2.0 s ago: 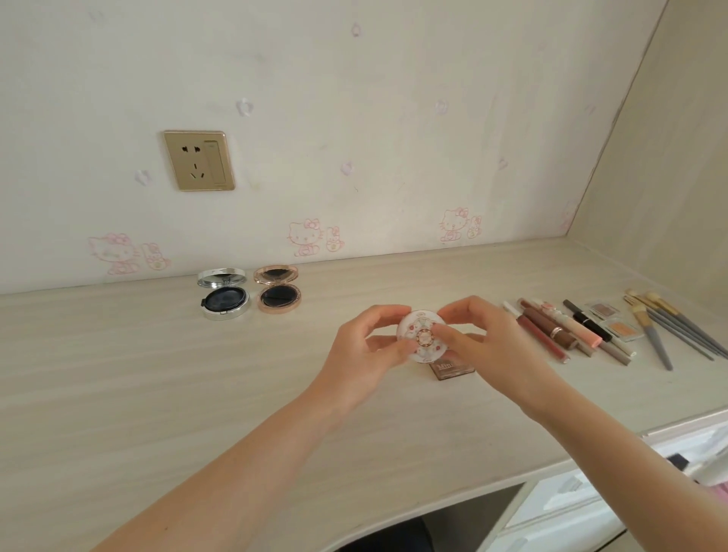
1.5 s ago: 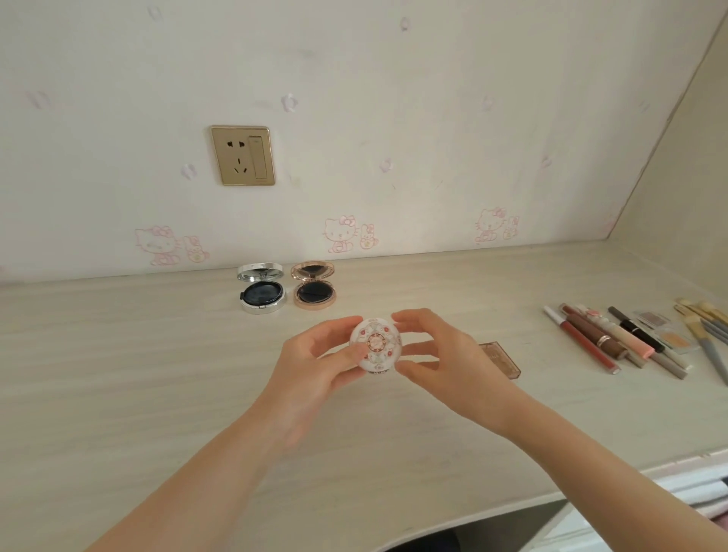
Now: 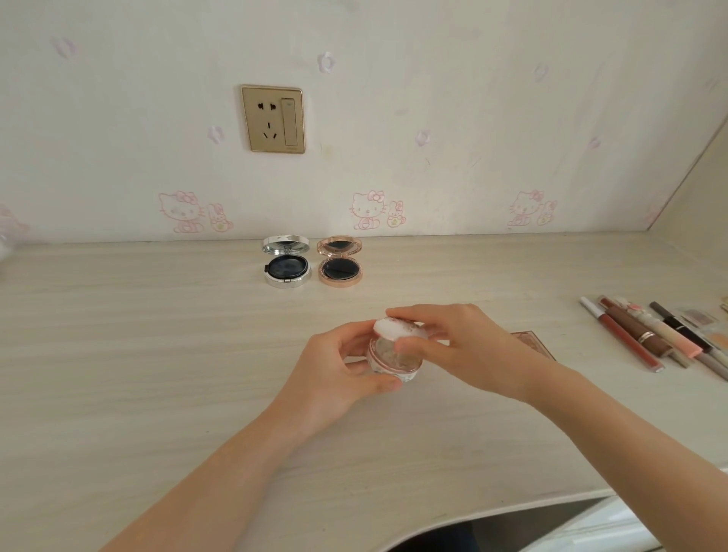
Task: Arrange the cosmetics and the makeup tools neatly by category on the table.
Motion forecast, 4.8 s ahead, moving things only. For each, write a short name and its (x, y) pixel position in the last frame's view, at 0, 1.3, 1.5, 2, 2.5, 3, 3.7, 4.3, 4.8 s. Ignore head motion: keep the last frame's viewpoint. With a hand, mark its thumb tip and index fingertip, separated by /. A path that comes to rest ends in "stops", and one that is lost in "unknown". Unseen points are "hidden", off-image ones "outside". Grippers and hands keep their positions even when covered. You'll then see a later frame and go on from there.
white floral round compact: (395, 352) (392, 356) (391, 356) (391, 355) (391, 356) (394, 323) (392, 268) stops
left hand: (398, 391)/(390, 329) (397, 388)/(375, 322) (397, 388)/(378, 325) (399, 388)/(376, 327) (396, 389)/(367, 325) (389, 337)/(384, 321) (382, 285)/(375, 283) (381, 278)/(373, 274) (415, 303)/(414, 293)
right hand: (394, 341)/(381, 308) (388, 321)/(395, 327) (388, 326)/(381, 323) (423, 344)/(421, 309) (399, 375)/(402, 334) (395, 341)/(398, 312) (394, 281)/(396, 272) (396, 276)/(403, 260) (475, 298)/(475, 277)

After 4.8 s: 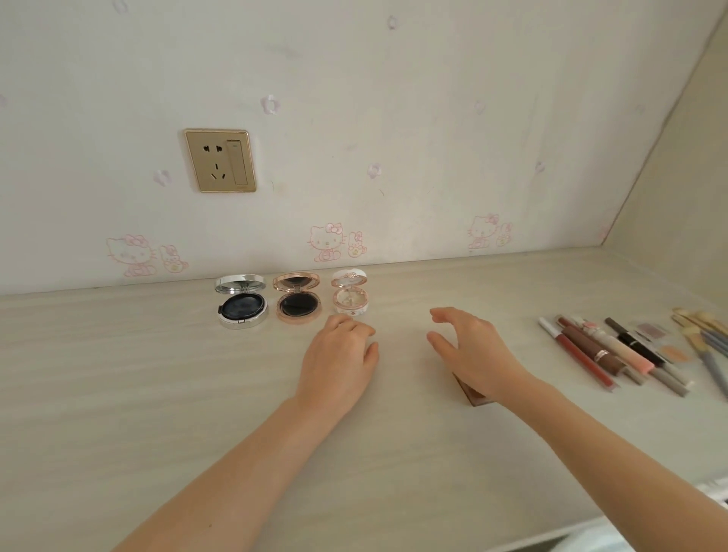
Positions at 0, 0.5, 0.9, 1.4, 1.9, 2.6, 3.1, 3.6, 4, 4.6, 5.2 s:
brown four-pan eyeshadow palette: (473, 392) (473, 392) (482, 383) (487, 380) (439, 373) (319, 394) (308, 385) (308, 394) (309, 398) (337, 403) (336, 405)
left hand: (372, 338)/(372, 327) (469, 370)/(454, 358) (479, 373)/(452, 360) (477, 382)/(470, 355) (425, 369)/(417, 347) (303, 392)/(300, 378) (284, 367)/(320, 367) (289, 375)/(318, 382) (292, 378)/(321, 380) (323, 425)/(323, 396) (319, 427)/(321, 410)
right hand: (431, 329)/(432, 307) (509, 377)/(507, 361) (505, 380)/(499, 374) (509, 386)/(502, 375) (465, 372)/(461, 352) (321, 432)/(320, 358) (306, 418)/(317, 353) (304, 426)/(304, 361) (321, 390)/(309, 359) (339, 378)/(326, 371) (332, 372)/(322, 374)

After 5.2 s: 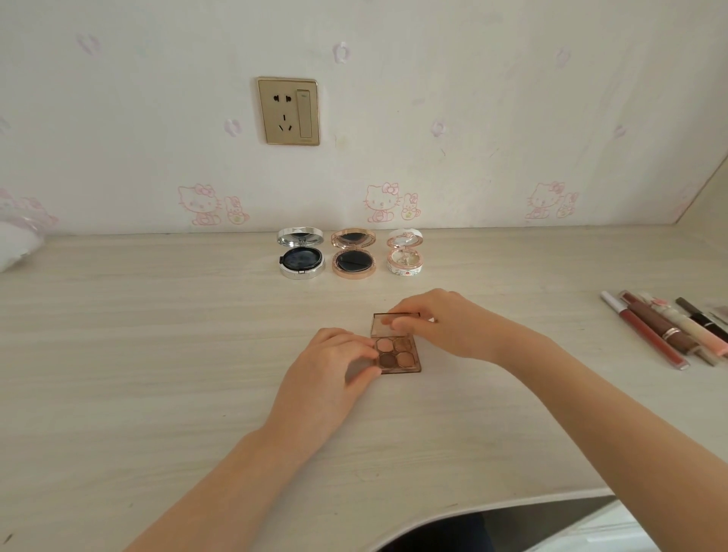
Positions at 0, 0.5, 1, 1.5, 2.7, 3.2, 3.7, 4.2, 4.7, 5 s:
brown four-pan eyeshadow palette: (396, 352) (395, 353) (396, 352) (351, 329) (299, 293) stops
left hand: (379, 371)/(381, 355) (377, 370)/(381, 353) (378, 369)/(385, 352) (331, 342)/(337, 332) (276, 307)/(285, 297) (272, 316)/(284, 299) (414, 340)/(426, 328) (580, 347)/(590, 340) (636, 307)/(631, 294) (647, 305)/(641, 299)
right hand: (393, 322)/(381, 323) (397, 326)/(381, 307) (418, 376)/(410, 340) (373, 335)/(361, 318) (318, 300)/(318, 291) (339, 311)/(336, 287) (481, 347)/(471, 316) (651, 381)/(645, 354) (698, 355)/(697, 338) (704, 356)/(705, 339)

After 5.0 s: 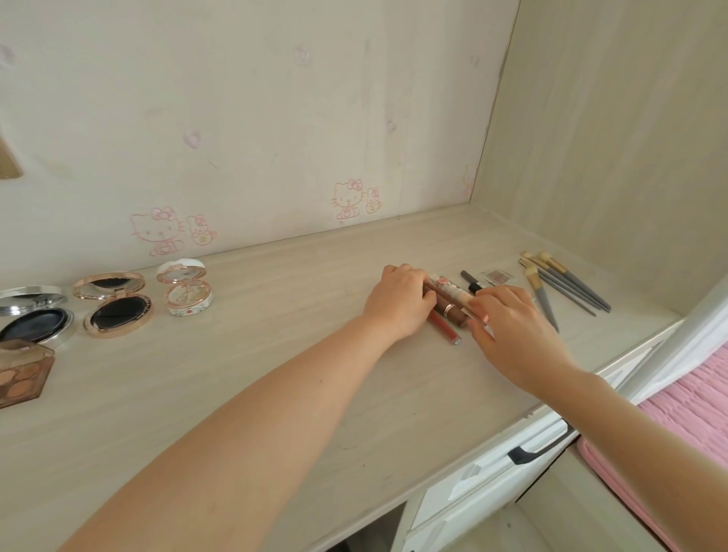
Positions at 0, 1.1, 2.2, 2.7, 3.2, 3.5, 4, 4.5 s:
mauve eyeshadow in clear square case: (497, 277) (499, 275) (449, 281) (316, 357) (210, 415) (180, 413) (148, 395) (150, 410)
left hand: (428, 289)/(428, 282) (490, 265)/(478, 265) (440, 269)/(441, 266) (308, 338)/(316, 343) (193, 391)/(218, 400) (154, 408)/(198, 404) (137, 412)/(177, 374) (131, 404)/(169, 376)
right hand: (475, 325)/(476, 308) (502, 269)/(522, 298) (461, 284)/(461, 261) (324, 373)/(314, 326) (216, 435)/(209, 379) (204, 419)/(172, 372) (116, 423)/(137, 376) (137, 435)/(133, 379)

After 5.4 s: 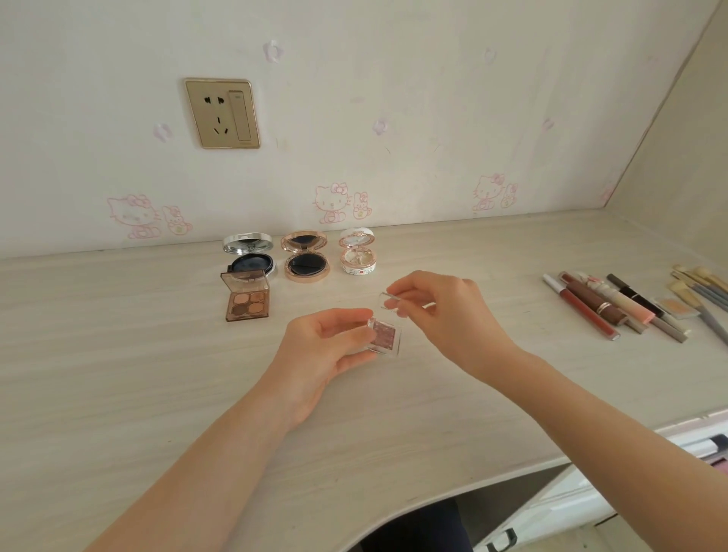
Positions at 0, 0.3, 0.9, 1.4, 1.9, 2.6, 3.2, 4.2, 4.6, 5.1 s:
mauve eyeshadow in clear square case: (383, 336) (363, 338) (348, 328) (331, 316) (312, 302) stops
orange eyeshadow in clear square case: (677, 306) (677, 306) (677, 306) (677, 306) (677, 306) (677, 306) (677, 306) (677, 306) (677, 306) (694, 308)
left hand: (371, 334)/(372, 317) (353, 345)/(357, 326) (333, 334)/(337, 330) (310, 322)/(315, 327) (296, 302)/(298, 306) (297, 307)/(301, 300) (428, 321)/(433, 306) (668, 287)/(651, 292) (687, 300)/(644, 307) (688, 304)/(700, 300)
right hand: (397, 301)/(389, 295) (369, 304)/(364, 299) (344, 302)/(333, 299) (337, 291)/(331, 288) (322, 279)/(314, 277) (337, 277)/(328, 267) (481, 317)/(471, 292) (725, 319)/(720, 311) (683, 305)/(689, 299) (700, 305)/(705, 306)

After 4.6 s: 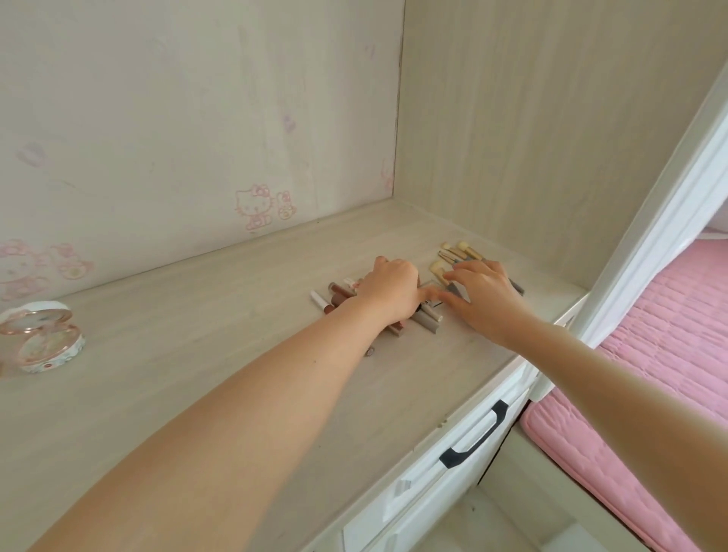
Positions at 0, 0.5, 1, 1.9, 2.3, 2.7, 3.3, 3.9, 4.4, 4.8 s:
orange eyeshadow in clear square case: (430, 295) (441, 293) (415, 277) (180, 393) (69, 440) (17, 470) outside outside (13, 452) (30, 445)
left hand: (437, 285)/(411, 300) (437, 289)/(443, 283) (413, 275)/(424, 263) (161, 389)/(173, 375) (44, 423)/(111, 423) outside/(60, 448) outside/(28, 462) outside/(8, 450) outside (3, 475)/(10, 457)
right hand: (435, 292)/(446, 280) (447, 287)/(454, 286) (429, 286)/(426, 274) (173, 427)/(172, 350) (38, 478)/(78, 410) outside/(33, 441) outside/(7, 443) (37, 400)/(21, 404) (32, 392)/(26, 402) (43, 397)/(39, 397)

